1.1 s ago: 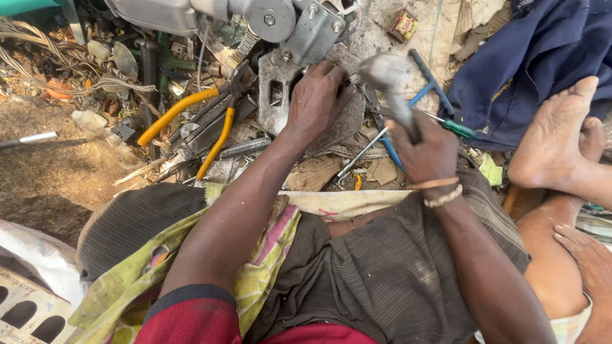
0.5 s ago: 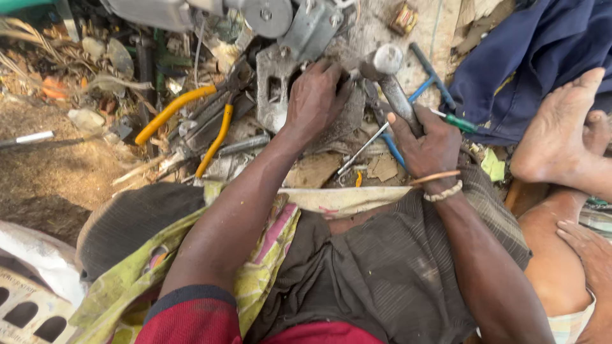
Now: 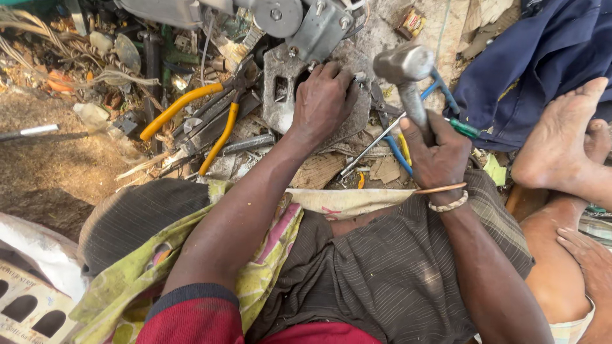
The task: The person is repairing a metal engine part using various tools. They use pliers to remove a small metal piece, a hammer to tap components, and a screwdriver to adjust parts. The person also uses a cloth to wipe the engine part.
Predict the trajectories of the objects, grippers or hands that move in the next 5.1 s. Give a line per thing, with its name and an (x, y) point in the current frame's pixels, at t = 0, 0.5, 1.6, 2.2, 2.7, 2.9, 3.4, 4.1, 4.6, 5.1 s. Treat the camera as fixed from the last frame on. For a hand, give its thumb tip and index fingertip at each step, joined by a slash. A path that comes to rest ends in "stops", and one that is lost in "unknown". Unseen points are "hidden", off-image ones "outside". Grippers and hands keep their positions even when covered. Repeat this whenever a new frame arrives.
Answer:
steel hammer: (408, 86) (392, 82) (404, 88) (493, 84) (400, 85) (435, 70) (419, 65) (402, 77) (392, 90) (394, 95)
left hand: (354, 85)/(346, 80) (348, 84)/(345, 73) (337, 82)/(336, 82) (329, 87)/(327, 88) (335, 82)/(334, 88) (360, 90)/(350, 74) (345, 85)/(346, 72) (355, 86)/(350, 71) (349, 88)/(348, 77) (354, 90)/(349, 76)
right hand: (401, 120)/(414, 113) (386, 120)/(392, 122) (396, 116)/(416, 120) (438, 114)/(458, 101) (394, 116)/(415, 117) (418, 106)/(434, 117) (408, 104)/(424, 113) (396, 113)/(411, 117) (391, 124)/(411, 117) (392, 125)/(411, 117)

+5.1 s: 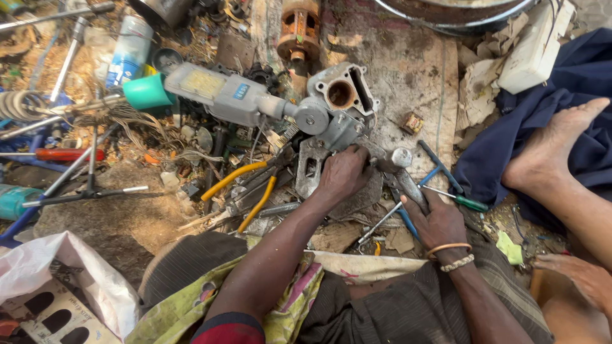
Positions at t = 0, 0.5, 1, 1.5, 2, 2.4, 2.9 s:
right hand: (402, 199)/(419, 195) (396, 198)/(414, 197) (397, 189)/(417, 181) (397, 196)/(411, 198) stops

